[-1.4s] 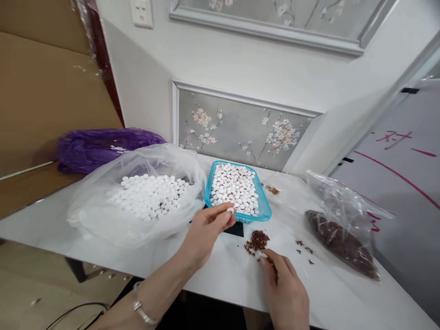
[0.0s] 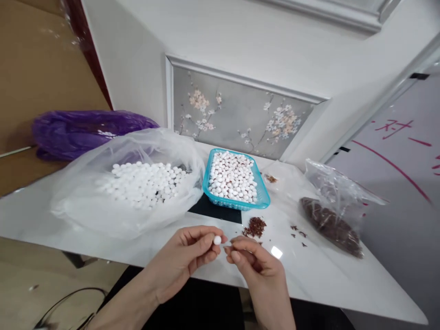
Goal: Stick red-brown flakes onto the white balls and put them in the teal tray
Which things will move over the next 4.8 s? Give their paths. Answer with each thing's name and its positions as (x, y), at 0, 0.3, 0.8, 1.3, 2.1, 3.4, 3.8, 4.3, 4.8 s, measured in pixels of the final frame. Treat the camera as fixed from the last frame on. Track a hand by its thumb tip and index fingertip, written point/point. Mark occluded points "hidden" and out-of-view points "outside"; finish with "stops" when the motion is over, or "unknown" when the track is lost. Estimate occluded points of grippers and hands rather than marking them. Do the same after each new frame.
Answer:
small white ball: (217, 240) (217, 236) (218, 238) (219, 239) (219, 238) (215, 236) (216, 236) (215, 235) (212, 232)
left hand: (215, 233)/(221, 237) (218, 232)/(221, 234) (219, 237)/(221, 237) (218, 236)/(220, 234) (218, 236)/(219, 233) (216, 235)/(218, 235) (215, 236)/(216, 233) (215, 235)/(216, 232) (208, 233)/(212, 227)
right hand: (232, 251)/(232, 250) (228, 249)/(224, 251) (228, 245)/(224, 250) (226, 246)/(224, 254) (226, 245)/(222, 253) (222, 243)/(220, 241) (223, 241)/(220, 247) (220, 237)/(218, 243) (232, 241)/(230, 240)

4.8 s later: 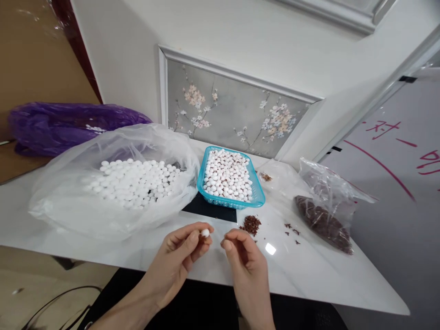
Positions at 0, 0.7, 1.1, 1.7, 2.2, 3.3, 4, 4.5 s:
small white ball: (206, 233) (211, 249) (212, 257) (211, 251) (210, 247) (209, 244) (211, 247) (214, 246)
left hand: (201, 234)/(206, 228) (209, 250)/(213, 245) (212, 255)/(214, 258) (213, 260)/(221, 262) (209, 258)/(217, 245) (208, 249)/(212, 240) (209, 248)/(215, 244) (210, 247)/(217, 244)
right hand: (227, 242)/(224, 240) (217, 256)/(214, 262) (216, 258)/(220, 266) (215, 251)/(219, 256) (224, 254)/(225, 252) (220, 254)/(217, 254) (216, 255)/(211, 250) (217, 253)/(212, 250)

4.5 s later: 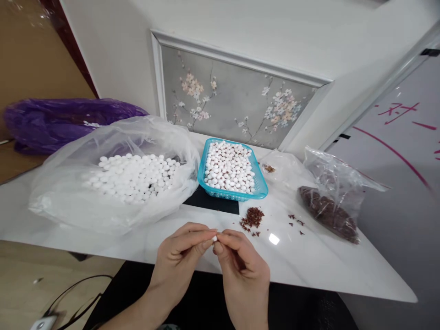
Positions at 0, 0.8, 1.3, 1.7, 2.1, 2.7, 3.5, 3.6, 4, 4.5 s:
small white ball: (214, 238) (211, 231) (209, 231) (215, 223) hidden hidden hidden hidden hidden hidden
thin white-tipped stick tool: hidden hidden hidden hidden hidden hidden (263, 239) (259, 239) (239, 236) (210, 231)
left hand: (211, 240)/(218, 236) (202, 229)/(209, 224) (210, 227)/(208, 227) (214, 217)/(219, 219) (235, 181)/(233, 165) (159, 190)/(169, 193) (205, 232)/(209, 223) (210, 232)/(214, 225) (201, 223)/(205, 221) (201, 222)/(205, 222)
right hand: (218, 245)/(213, 243) (231, 243)/(228, 225) (226, 243)/(218, 237) (229, 244)/(217, 237) (228, 246)/(217, 242) (230, 256)/(220, 254) (267, 234)/(262, 235) (263, 236)/(259, 236) (215, 242)/(213, 243) (214, 236)/(211, 238)

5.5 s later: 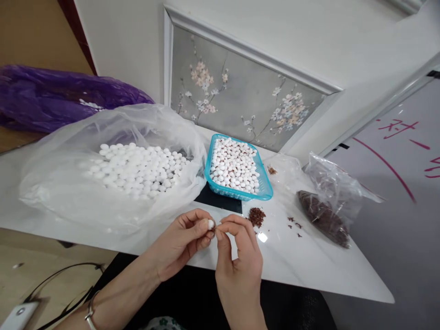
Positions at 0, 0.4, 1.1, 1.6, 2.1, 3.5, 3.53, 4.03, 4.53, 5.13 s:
thin white-tipped stick tool: hidden hidden hidden hidden (221, 224) (263, 234) (265, 234) (259, 234) (264, 238) hidden
left hand: (211, 221)/(210, 226) (210, 221)/(207, 225) (208, 221)/(203, 225) (210, 218)/(202, 224) (213, 223)/(214, 218) (216, 227)/(218, 222) (217, 227)/(219, 223) (253, 180)/(243, 156) (156, 182)/(170, 183) (164, 179)/(172, 177)
right hand: (227, 233)/(218, 235) (222, 229)/(215, 235) (217, 226)/(210, 234) (216, 223)/(209, 232) (227, 228)/(221, 223) (262, 237)/(256, 233) (266, 236)/(260, 232) (259, 234)/(253, 234) (266, 237)/(260, 230) (228, 245)/(222, 250)

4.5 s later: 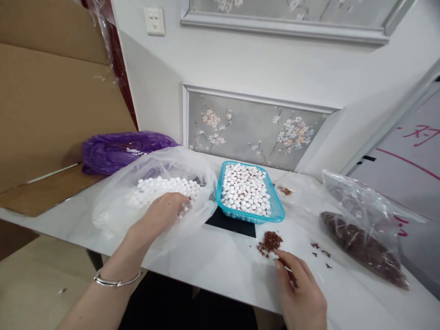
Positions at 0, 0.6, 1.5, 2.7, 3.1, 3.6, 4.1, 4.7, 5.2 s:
thin white-tipped stick tool: (280, 262) hidden hidden hidden hidden hidden (272, 254) (273, 258) hidden
left hand: (178, 205)/(189, 206) (183, 202)/(189, 200) (227, 241)/(230, 246) (230, 245)/(232, 244) (232, 247)/(234, 247) (233, 248)/(236, 244) (235, 253)/(238, 247) (235, 250)/(239, 250) unknown
right hand: (282, 260)/(277, 254) (238, 263)/(232, 268) (235, 255)/(231, 260) (238, 252)/(234, 260) (238, 251)/(238, 254) (263, 255)/(261, 251) (276, 255)/(267, 253) (268, 253)/(264, 256) (251, 257)/(248, 262)

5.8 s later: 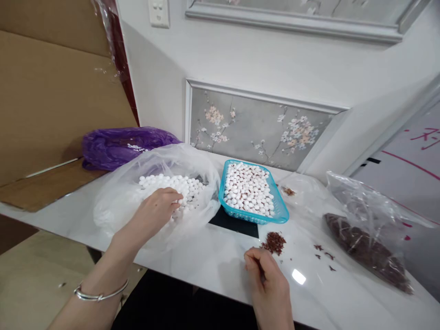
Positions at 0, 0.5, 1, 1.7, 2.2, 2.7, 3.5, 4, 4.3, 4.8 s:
small white ball: hidden (219, 228) (222, 234) (130, 161) hidden hidden hidden hidden hidden hidden
left hand: (181, 202)/(188, 204) (218, 234)/(224, 219) (219, 239)/(221, 231) (132, 164)/(130, 152) (129, 138)/(135, 130) (151, 192)/(151, 194) (231, 240)/(232, 241) (229, 235)/(232, 242) (230, 238)/(232, 248) (230, 238)/(232, 247)

